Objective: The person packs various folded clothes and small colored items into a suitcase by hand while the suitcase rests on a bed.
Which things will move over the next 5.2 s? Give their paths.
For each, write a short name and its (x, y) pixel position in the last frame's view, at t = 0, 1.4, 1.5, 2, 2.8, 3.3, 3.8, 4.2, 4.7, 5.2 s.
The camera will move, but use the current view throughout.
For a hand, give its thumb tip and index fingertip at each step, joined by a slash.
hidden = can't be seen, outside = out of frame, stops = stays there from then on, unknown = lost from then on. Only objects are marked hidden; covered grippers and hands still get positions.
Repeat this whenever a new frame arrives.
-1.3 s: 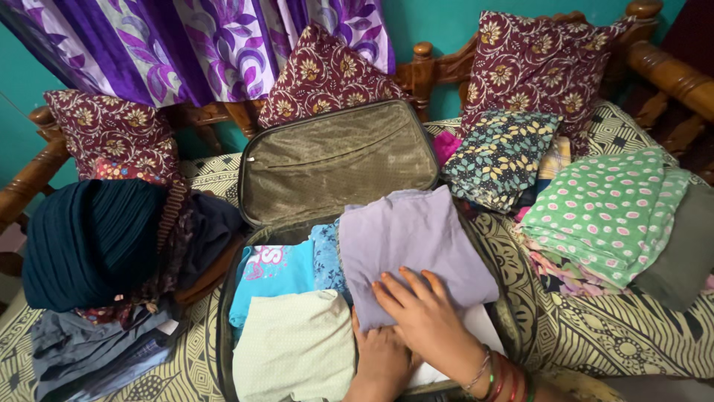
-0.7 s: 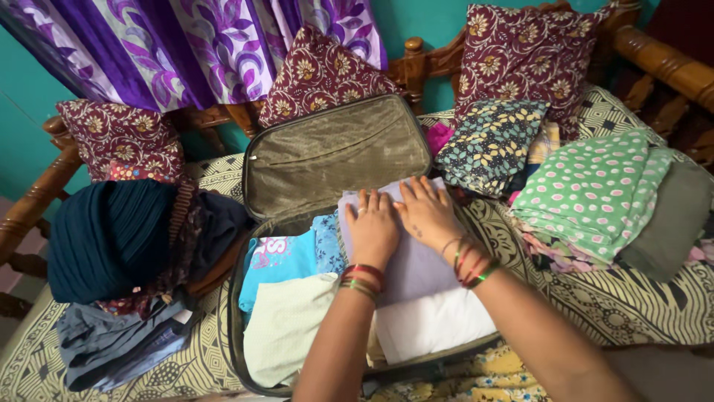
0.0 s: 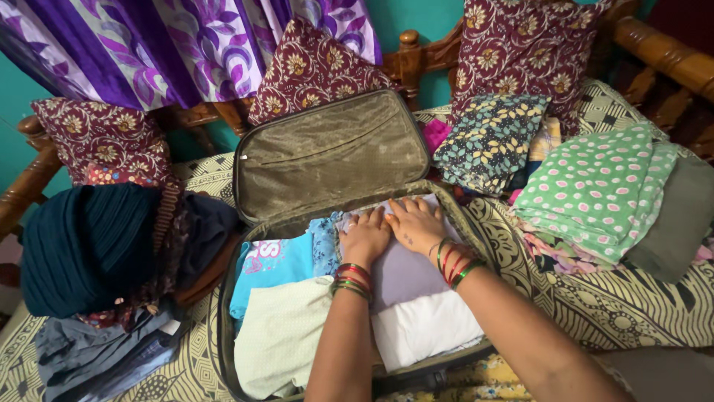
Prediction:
left hand: (386, 219)/(379, 204) (380, 221)/(357, 207) (388, 232)/(365, 214) (390, 241)/(369, 217) (399, 254)/(377, 233) (399, 253)/(377, 231) (364, 331)/(339, 292) (361, 329)/(332, 289) (427, 320)/(414, 278) (430, 318)/(416, 277)
right hand: (389, 218)/(393, 200) (392, 221)/(393, 203) (393, 223)/(394, 205) (390, 222)/(393, 204) (400, 242)/(402, 212) (399, 237)/(403, 207) (395, 304)/(395, 265) (388, 304)/(387, 265) (505, 218)/(517, 191) (554, 203)/(561, 184)

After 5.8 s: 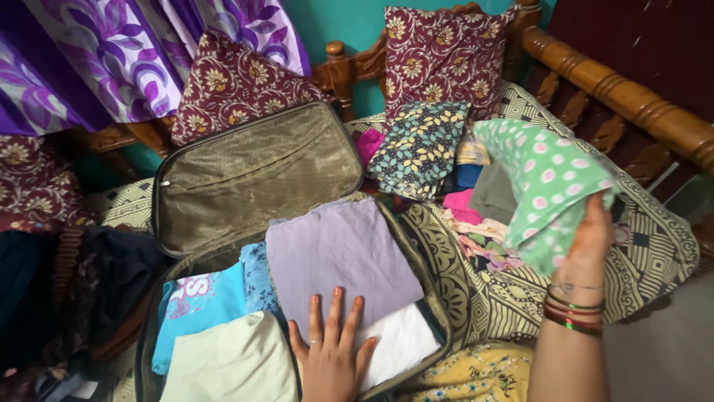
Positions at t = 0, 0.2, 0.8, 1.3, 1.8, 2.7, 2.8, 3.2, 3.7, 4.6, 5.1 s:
green garment with pink dots: (547, 188) (552, 207) (374, 267) (325, 322) (239, 301) (231, 297) (238, 296) (252, 293) (249, 294) (248, 294) (240, 299)
left hand: (376, 339)/(357, 299) (376, 342)/(358, 302) (185, 362)/(234, 314) (245, 356)/(229, 333) (171, 314)/(135, 309) (219, 296)/(197, 275) (227, 297)/(202, 277) (238, 298)/(217, 283) (258, 289)/(246, 269) (234, 300)/(208, 291) (269, 327)/(247, 301)
right hand: (600, 187)/(580, 171) (595, 204)/(561, 181) (429, 222)/(395, 214) (382, 261)/(388, 205) (305, 249)/(303, 224) (257, 286)/(247, 250) (260, 291)/(251, 256) (263, 293)/(265, 263) (261, 279)/(264, 253) (282, 238)/(294, 215) (317, 275)/(324, 239)

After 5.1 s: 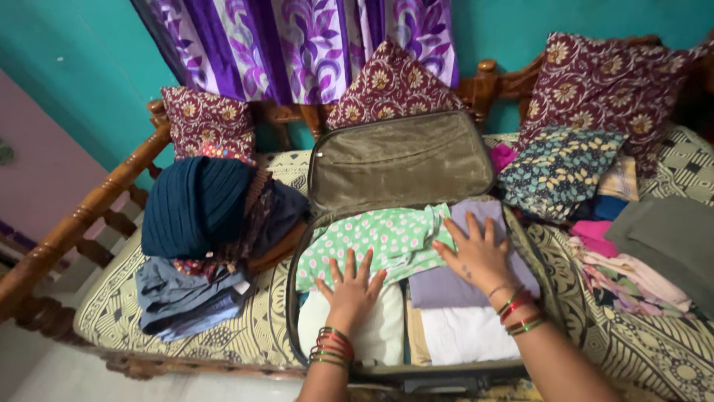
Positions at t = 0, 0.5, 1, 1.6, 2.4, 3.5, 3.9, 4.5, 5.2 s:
folded olive-grey trousers: (669, 246) (669, 246) (669, 246) (669, 246) outside outside outside (555, 274) (459, 281)
left hand: (384, 276)/(369, 251) (382, 271)/(366, 249) (472, 295)/(460, 260) (497, 327)/(476, 282) (498, 318)/(484, 274) (497, 321)/(484, 278) (496, 318)/(487, 277) (390, 303)/(380, 255) (383, 302)/(366, 291)
right hand: (435, 248)/(446, 220) (448, 259)/(457, 230) (495, 302)/(479, 270) (476, 289)/(470, 264) (609, 250)/(632, 224) (671, 234)/(699, 226) outside (699, 246)/(660, 237) (497, 212)/(494, 206)

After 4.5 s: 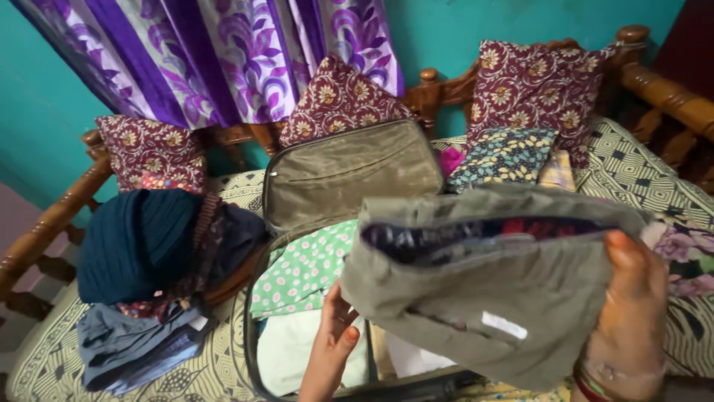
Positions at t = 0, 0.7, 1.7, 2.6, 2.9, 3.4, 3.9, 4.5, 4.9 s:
folded olive-grey trousers: (491, 285) (421, 293) (422, 302) (427, 310) (427, 302) stops
left hand: (351, 326)/(341, 275) (351, 322)/(335, 312) (409, 241)/(397, 222) (420, 278)/(405, 248) (440, 366)/(417, 302) (432, 366)/(420, 297) (393, 377)/(384, 303) (430, 289)/(415, 254) (459, 255)/(440, 228)
right hand: (625, 239)/(593, 233) (454, 218)/(453, 212) (408, 228)/(410, 210) (413, 253)/(414, 228) (433, 310)/(428, 273) (432, 305)/(431, 270) (442, 321)/(436, 280) (430, 279)/(426, 244) (472, 219)/(472, 202)

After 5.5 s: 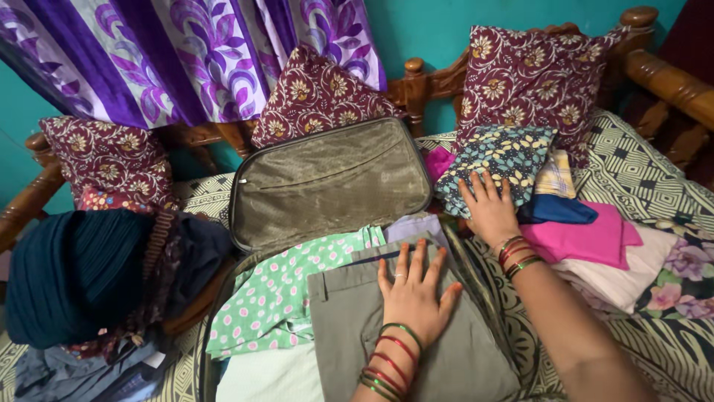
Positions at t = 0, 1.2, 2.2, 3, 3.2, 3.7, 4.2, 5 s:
dark leaf-print garment: (495, 168) (514, 187) (257, 340) (269, 344) (280, 341) (288, 341) (290, 342) (260, 349)
left hand: (458, 286)/(440, 249) (397, 288)/(397, 259) (237, 336)/(225, 314) (256, 332)/(233, 315) (280, 332)/(245, 315) (287, 335)/(249, 320) (287, 339)/(253, 324) (315, 381)/(285, 355)
right hand: (467, 219)/(461, 181) (612, 218)/(600, 170) outside (231, 313)/(215, 297) (247, 314)/(235, 295) (240, 310)/(245, 295) (251, 311)/(255, 298) (303, 344)/(297, 308)

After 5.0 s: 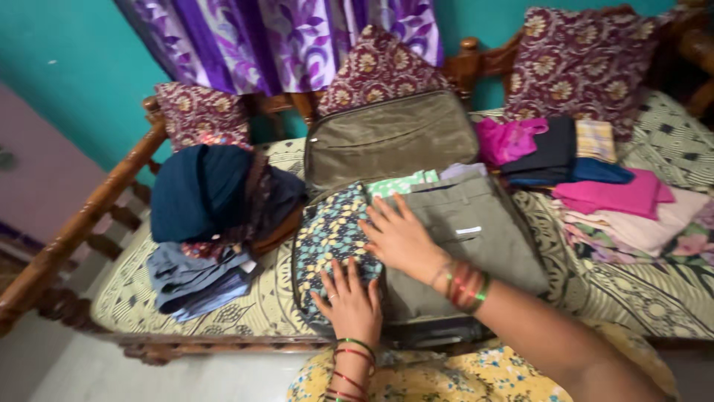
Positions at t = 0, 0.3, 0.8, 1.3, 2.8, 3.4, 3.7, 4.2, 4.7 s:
small magenta blouse: (510, 140) (510, 140) (510, 140) (510, 140) (571, 211) (391, 195) (381, 256) (383, 262) (403, 273)
left hand: (373, 281)/(349, 259) (422, 269)/(406, 238) (422, 267)/(403, 238) (482, 224)/(466, 193) (477, 231)/(467, 205) (305, 257)/(328, 251) (331, 261)/(330, 248) (333, 263)/(329, 250) (383, 275)/(371, 247)
right hand: (367, 248)/(363, 222) (427, 242)/(421, 209) (431, 241)/(428, 210) (505, 192)/(507, 172) (605, 203)/(598, 184) (430, 254)/(421, 241) (406, 297)/(384, 279) (390, 311)/(387, 279) (391, 297)/(376, 255)

